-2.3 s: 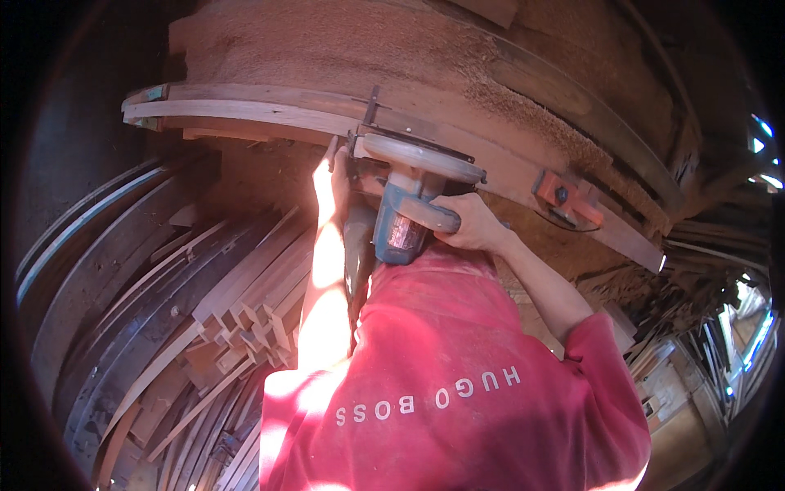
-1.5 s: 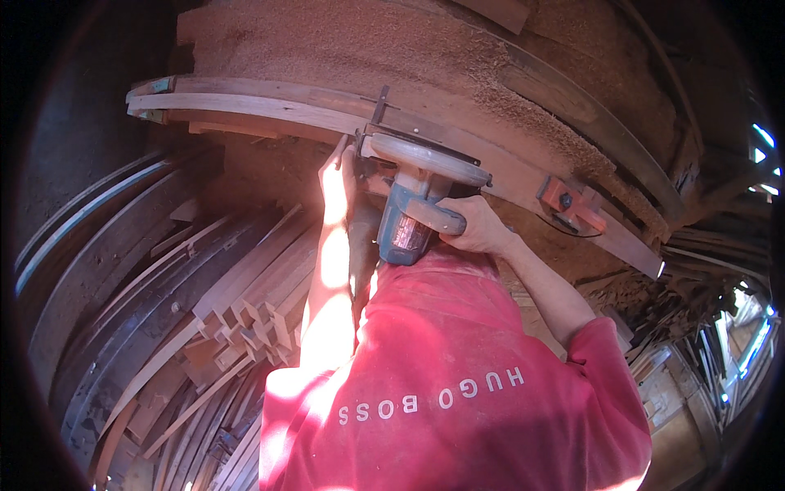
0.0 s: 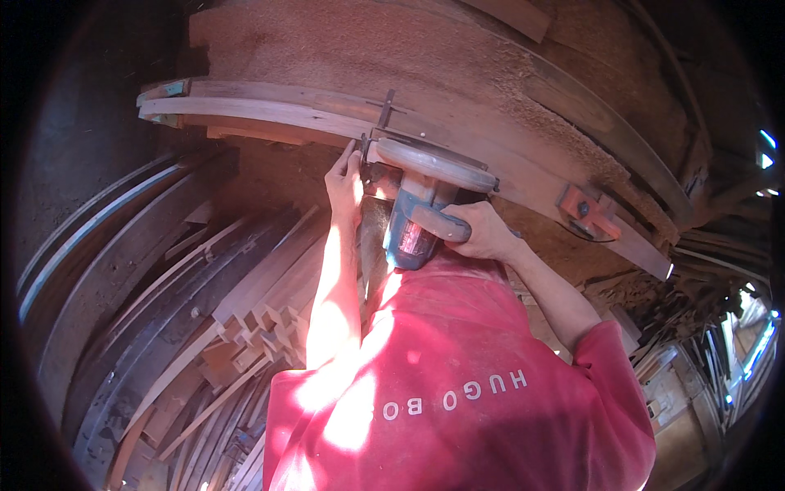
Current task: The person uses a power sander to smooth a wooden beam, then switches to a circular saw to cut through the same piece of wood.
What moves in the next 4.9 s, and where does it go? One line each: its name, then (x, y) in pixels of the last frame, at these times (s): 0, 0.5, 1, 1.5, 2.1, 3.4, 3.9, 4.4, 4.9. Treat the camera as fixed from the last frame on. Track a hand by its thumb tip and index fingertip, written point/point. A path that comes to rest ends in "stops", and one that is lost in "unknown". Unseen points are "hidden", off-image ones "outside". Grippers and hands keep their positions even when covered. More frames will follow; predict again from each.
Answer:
blue and silver circular saw: (426, 193) (415, 191) (402, 189) (392, 184) (375, 179) (344, 169) (323, 162) (307, 158) (292, 156)
left hand: (357, 154)/(355, 144) (346, 152)/(346, 142) (335, 151)/(336, 139) (327, 145)/(325, 135) (310, 145)/(310, 135) (279, 139)/(280, 132) (263, 137)/(266, 133) (248, 135)/(253, 131) (236, 136)/(243, 132)
right hand: (447, 241)/(442, 222) (439, 239)/(430, 218) (423, 238)/(419, 216) (410, 230)/(405, 210) (386, 220)/(390, 208) (347, 212)/(349, 192) (332, 211)/(327, 185) (305, 204)/(307, 186) (287, 201)/(290, 181)

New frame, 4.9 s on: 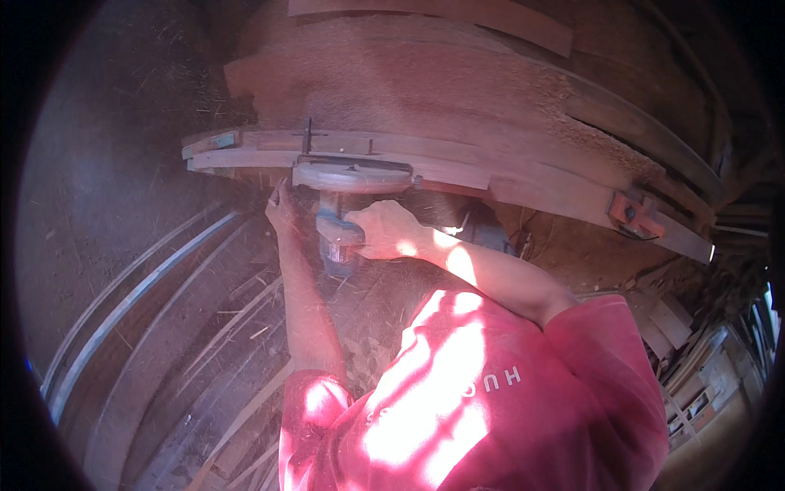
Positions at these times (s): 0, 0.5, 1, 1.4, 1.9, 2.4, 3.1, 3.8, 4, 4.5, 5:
blue and silver circular saw: (347, 200) (336, 200) (331, 199) (317, 198) (306, 201) (308, 205) (289, 203) (272, 202) (268, 201) (259, 201) (252, 200)
left hand: (284, 183)/(289, 178) (273, 184)/(279, 178) (271, 180)/(277, 176) (257, 182)/(266, 178) (248, 182)/(258, 178) (248, 185)/(257, 182) (237, 183)/(246, 183) (223, 183)/(232, 182) (220, 184)/(228, 183) (214, 184)/(222, 181) (209, 183)/(217, 180)
right hand: (354, 248)/(353, 227) (342, 247)/(339, 227) (336, 243)/(335, 226) (317, 245)/(319, 227) (307, 246)/(304, 227) (305, 252)/(306, 230) (288, 246)/(286, 223) (271, 244)/(268, 224) (265, 243)/(262, 223) (253, 240)/(254, 224) (243, 239)/(246, 223)

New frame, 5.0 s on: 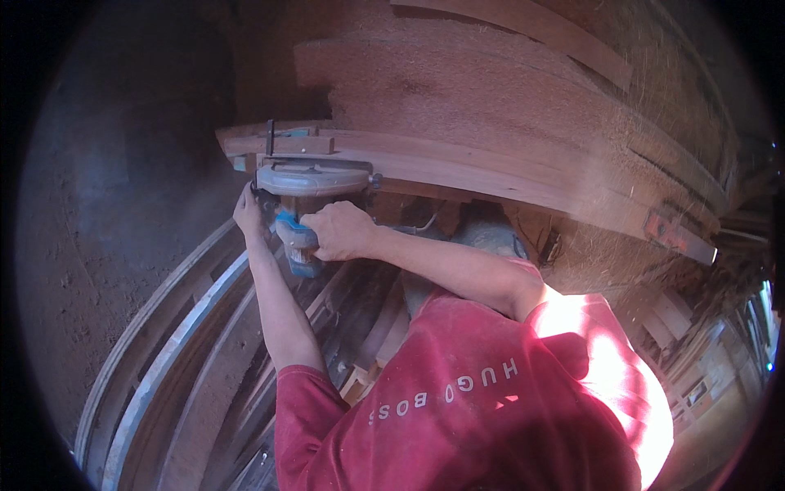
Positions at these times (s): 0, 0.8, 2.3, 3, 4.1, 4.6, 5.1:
blue and silver circular saw: (309, 204) (298, 202) (601, 261) (626, 323) (565, 288) stops
long reddish wooden beam: (399, 177) (399, 177) (399, 177) (415, 151) (598, 109) (480, 115) (475, 157)
left hand: (248, 184)/(256, 180) (242, 183)/(249, 180) (425, 229)/(405, 206) (531, 187)/(530, 154) unknown
right hand: (314, 249)/(314, 232) (304, 248)/(301, 229) (601, 312)/(611, 298) (613, 344)/(620, 340) (560, 292)/(564, 292) (556, 288)/(558, 288) (550, 284)/(556, 286)

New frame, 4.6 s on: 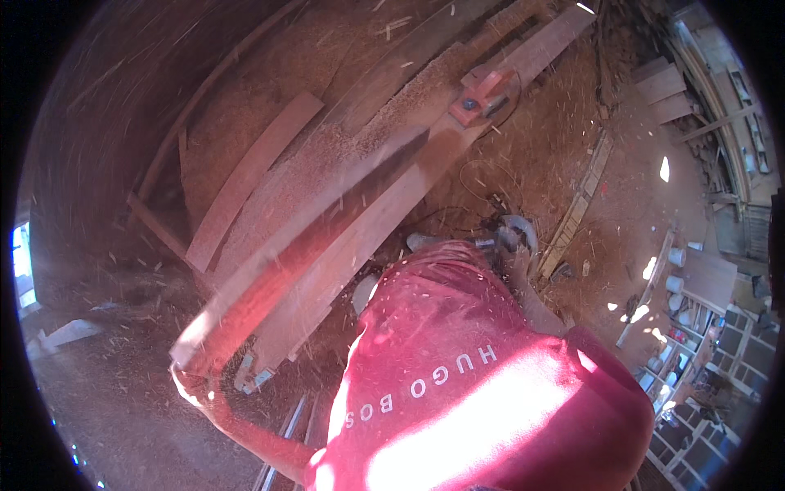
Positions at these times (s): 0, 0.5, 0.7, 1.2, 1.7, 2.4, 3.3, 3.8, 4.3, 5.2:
blue and silver circular saw: (507, 236) (513, 238) (514, 243) (525, 256) (514, 240) (511, 234) (500, 217) (399, 243) stops
long reddish wooden beam: (294, 255) (352, 252) (368, 224) (390, 209) (319, 282) (301, 309) (307, 304) stops
left hand: (205, 366)/(182, 359) (293, 301)/(277, 290) (338, 248)/(326, 232) (392, 212)/(389, 197) (344, 258)/(337, 242) (335, 282)/(315, 261) (335, 291)/(344, 285) (347, 262)/(352, 257) (351, 266)/(328, 280) (346, 271)/(343, 272)
right hand: (502, 246)/(509, 241) (496, 250)/(507, 241) (492, 252)/(508, 242) (501, 263)/(513, 258) (514, 254)/(522, 248) (510, 249)/(518, 243) (519, 251)/(520, 238) (431, 251)/(411, 243) (436, 239)/(415, 234) (433, 241)/(411, 238)

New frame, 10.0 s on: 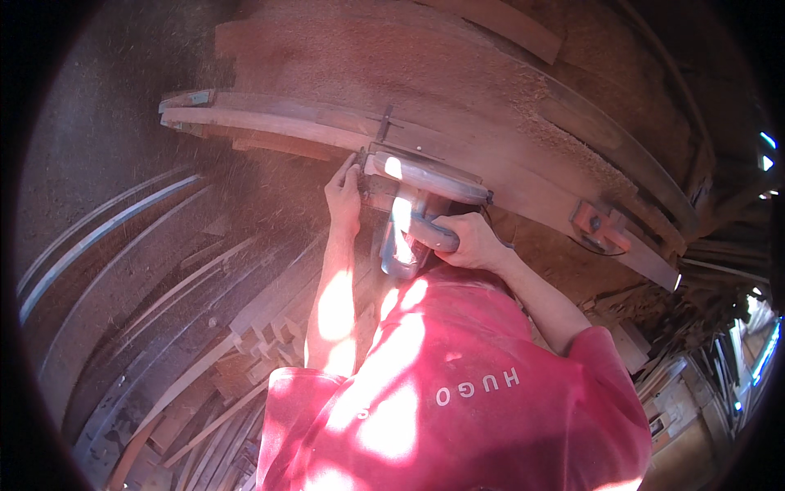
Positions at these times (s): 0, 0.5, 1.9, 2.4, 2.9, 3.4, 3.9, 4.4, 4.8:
blue and silver circular saw: (420, 201) (420, 204) (405, 204) (403, 200) (400, 200) (397, 199) (386, 198) (378, 196) (374, 195)
left hand: (354, 168)/(355, 157) (356, 169)/(357, 158) (344, 169)/(345, 159) (343, 165)/(343, 153) (339, 164)/(340, 155) (338, 164)/(339, 155) (327, 161)/(327, 151) (320, 161)/(320, 150) (315, 160)/(315, 150)
right hand: (436, 251)/(432, 232) (435, 252)/(434, 234) (422, 250)/(424, 236) (418, 245)/(421, 238) (419, 249)/(414, 231) (415, 243)/(410, 230) (404, 243)/(399, 230) (392, 245)/(393, 228) (386, 243)/(386, 227)

